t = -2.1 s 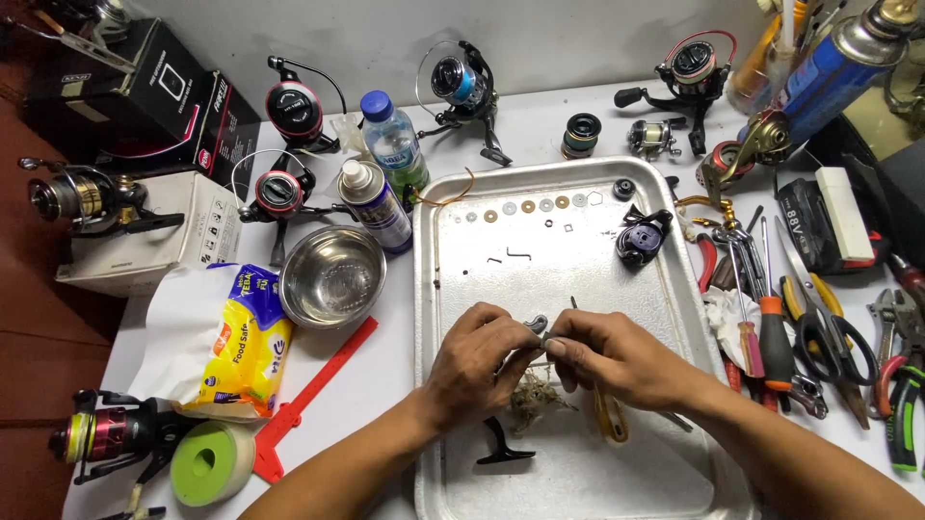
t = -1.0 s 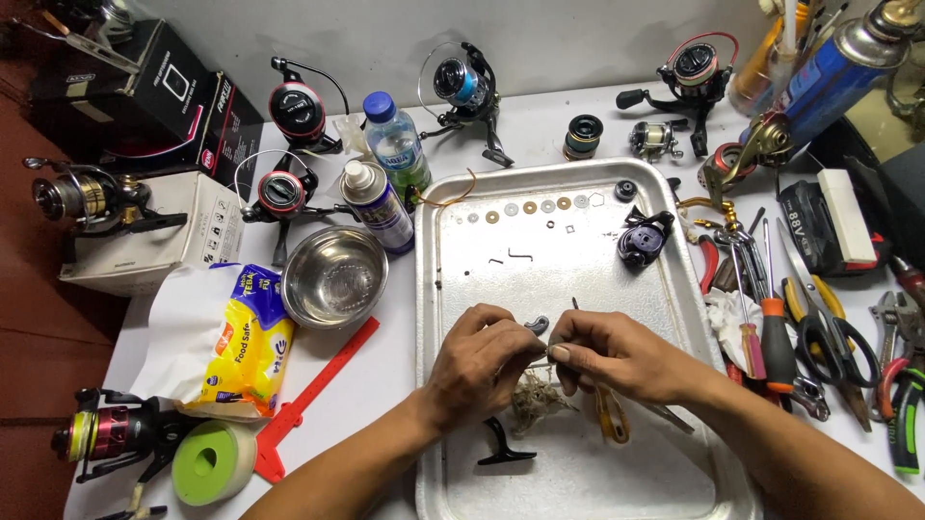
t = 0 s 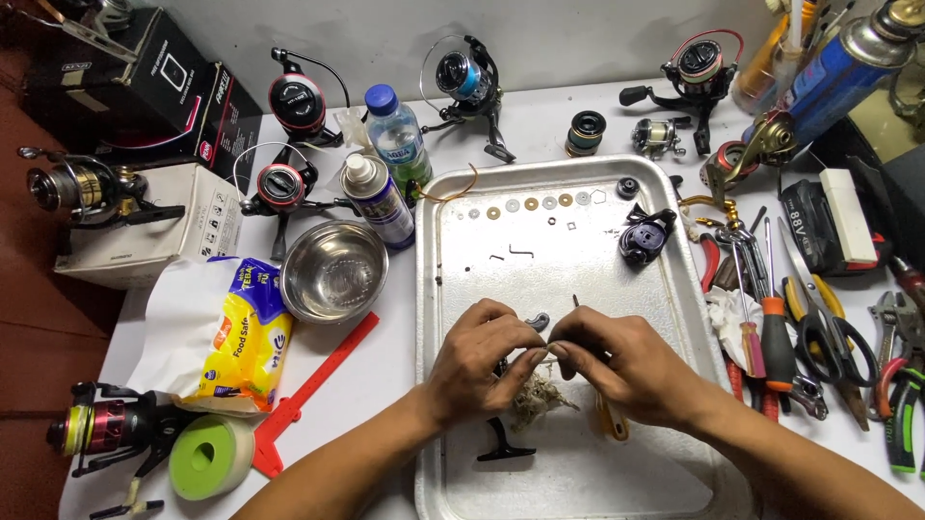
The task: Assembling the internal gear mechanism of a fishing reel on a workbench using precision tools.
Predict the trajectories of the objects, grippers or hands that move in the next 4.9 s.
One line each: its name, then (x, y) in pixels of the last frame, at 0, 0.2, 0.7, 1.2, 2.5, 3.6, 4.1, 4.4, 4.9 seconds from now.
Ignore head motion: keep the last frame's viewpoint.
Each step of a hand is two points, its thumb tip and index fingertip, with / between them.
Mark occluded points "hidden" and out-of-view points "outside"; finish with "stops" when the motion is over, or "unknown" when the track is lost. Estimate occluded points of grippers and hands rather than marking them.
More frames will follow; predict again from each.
right hand: (557, 347)/(546, 344) (577, 320)/(561, 317) (577, 358)/(571, 335) (558, 380)/(548, 375) (556, 350)/(557, 333) (556, 352)/(565, 343) (554, 354)/(558, 345) stops

